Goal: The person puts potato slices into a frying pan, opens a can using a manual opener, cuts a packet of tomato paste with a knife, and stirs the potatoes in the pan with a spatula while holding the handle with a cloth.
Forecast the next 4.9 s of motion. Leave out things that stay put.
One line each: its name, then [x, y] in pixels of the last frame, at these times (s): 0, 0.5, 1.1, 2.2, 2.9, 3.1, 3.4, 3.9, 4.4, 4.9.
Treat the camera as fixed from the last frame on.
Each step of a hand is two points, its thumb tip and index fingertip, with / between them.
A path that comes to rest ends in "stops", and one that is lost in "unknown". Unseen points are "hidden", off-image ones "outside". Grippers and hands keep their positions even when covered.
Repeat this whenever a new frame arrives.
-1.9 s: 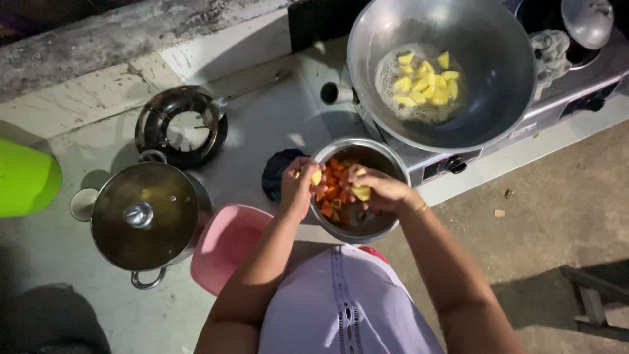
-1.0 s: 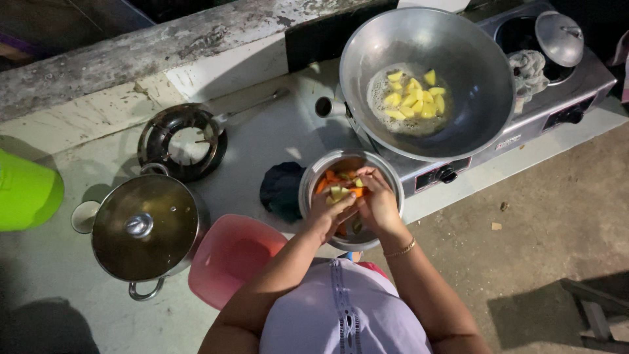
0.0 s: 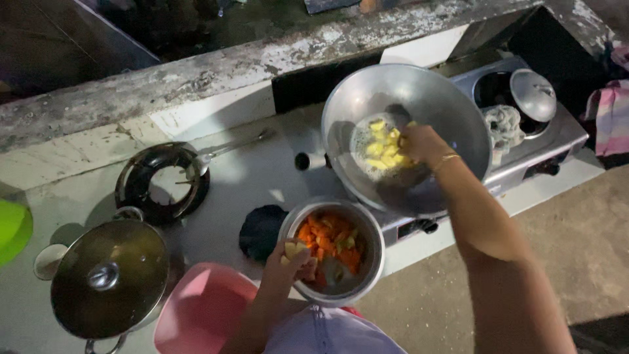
handful of potato slices with a carrot piece: [406, 138] [415, 122] [410, 131] hidden hidden hidden hidden hidden hidden hidden
handful of yellow potato slices: [292, 251] [301, 243] [301, 247] [317, 240] [317, 245] [326, 246] [318, 250] [308, 252] [302, 258] [305, 268]
left hand: [305, 252]/[302, 242] [306, 247]/[307, 236] [307, 250]/[310, 244] [313, 241]/[322, 233] [323, 242]/[327, 235] [330, 247]/[337, 238] [330, 249]/[332, 238] [298, 232]/[321, 228] [286, 230]/[319, 228] [302, 250]/[309, 247]
right hand: [398, 149]/[400, 142] [413, 122]/[411, 116] [409, 131]/[411, 122] [382, 190]/[376, 182] [413, 187]/[422, 182] [397, 203]/[389, 201] [343, 258]/[337, 247] [383, 185]/[382, 178] [317, 268]/[312, 253] [363, 158]/[375, 150]

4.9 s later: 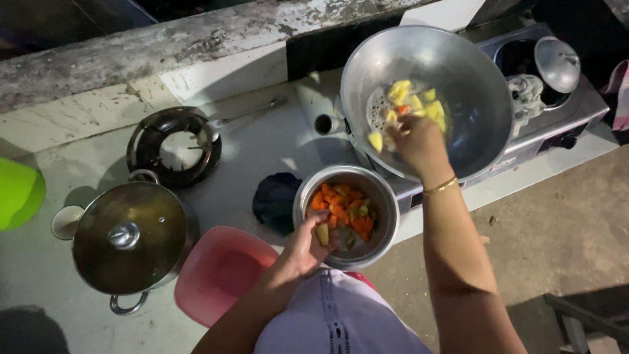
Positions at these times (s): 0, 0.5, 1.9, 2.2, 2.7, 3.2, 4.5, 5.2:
handful of yellow potato slices: [322, 234] [341, 226] hidden hidden hidden hidden hidden hidden
left hand: [320, 216]/[327, 214] [317, 207]/[337, 201] [312, 222]/[312, 207] [322, 231]/[324, 224] [329, 230]/[329, 228] [334, 203]/[333, 203] [348, 193]/[345, 195] [343, 201]/[337, 207]
right hand: [387, 124]/[399, 116] [335, 244]/[334, 217] [334, 223]/[333, 215] [331, 211]/[332, 206] [343, 224]/[340, 220] [341, 228]/[341, 225] [361, 217]/[364, 217] [356, 226]/[357, 220]

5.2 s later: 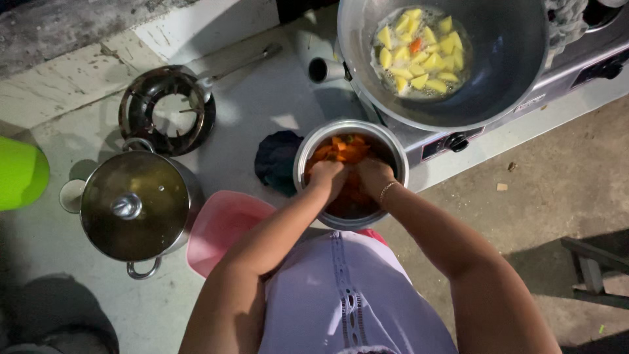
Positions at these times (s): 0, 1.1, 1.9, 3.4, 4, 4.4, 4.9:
handful of yellow potato slices: hidden [340, 146] [320, 170] stops
handful of yellow potato slices: hidden hidden hidden [435, 94] [458, 11] [444, 8] [454, 41]
left hand: [347, 157]/[342, 163] [346, 151]/[346, 147] [322, 160]/[325, 157] stops
right hand: [363, 183]/[364, 176] [361, 179]/[368, 173] [351, 187]/[356, 181] [430, 95]/[436, 84] [456, 3]/[455, 3] [438, 6]/outside [451, 54]/[449, 41]

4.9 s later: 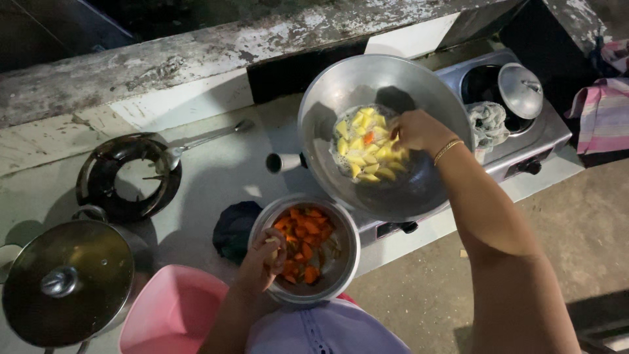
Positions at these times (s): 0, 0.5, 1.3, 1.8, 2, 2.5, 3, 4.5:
handful of yellow potato slices: [272, 253] [270, 254] [272, 252] [274, 255] [276, 254] [315, 266] [310, 280] [301, 270]
left hand: [275, 241]/[277, 239] [274, 240]/[277, 239] [276, 241]/[278, 237] [276, 241]/[279, 238] [272, 240]/[282, 234] [318, 276]/[326, 270] [324, 291]/[316, 246] [318, 267]/[320, 259]
right hand: [396, 151]/[395, 140] [398, 125]/[402, 122] [395, 127]/[405, 130] [413, 140]/[411, 135] [421, 155]/[423, 153] [354, 252]/[342, 235] [323, 284]/[318, 273] [368, 263]/[361, 251]

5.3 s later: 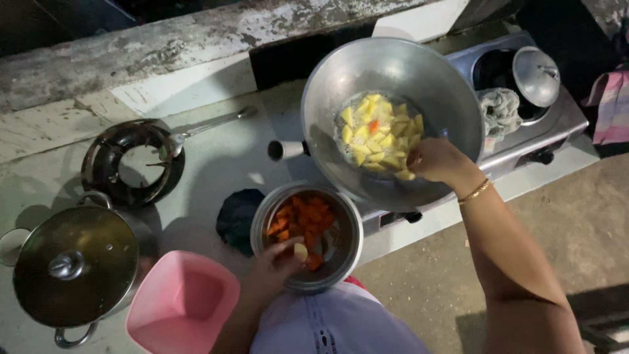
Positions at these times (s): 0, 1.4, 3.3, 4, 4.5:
metal spatula: hidden hidden outside outside [388, 200]
left hand: [300, 253]/[303, 238] [281, 247]/[280, 233] outside outside [238, 268]/[253, 248]
right hand: [410, 168]/[409, 164] [412, 61]/[425, 63] [272, 255]/[266, 245] [189, 348]/[167, 314] [438, 280]/[431, 252]

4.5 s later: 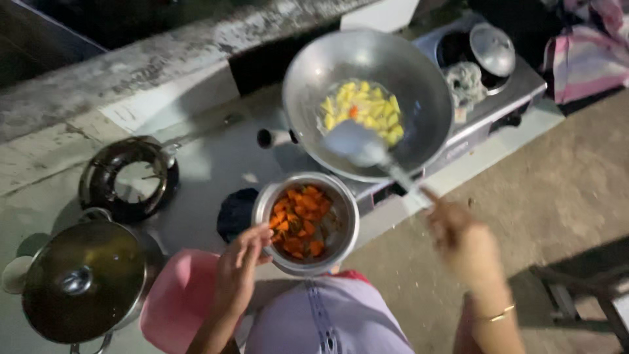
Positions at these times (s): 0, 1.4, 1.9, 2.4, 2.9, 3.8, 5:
metal spatula: [378, 159] [393, 127] [385, 101] [402, 102] [431, 111] [442, 124] [432, 135]
left hand: [251, 242]/[262, 225] [309, 241]/[308, 236] stops
right hand: [434, 221]/[424, 197] [433, 151]/[424, 140] [420, 125]/[413, 114] [437, 124]/[426, 107] [472, 140]/[460, 126] [497, 159]/[482, 144] [488, 168]/[474, 155]

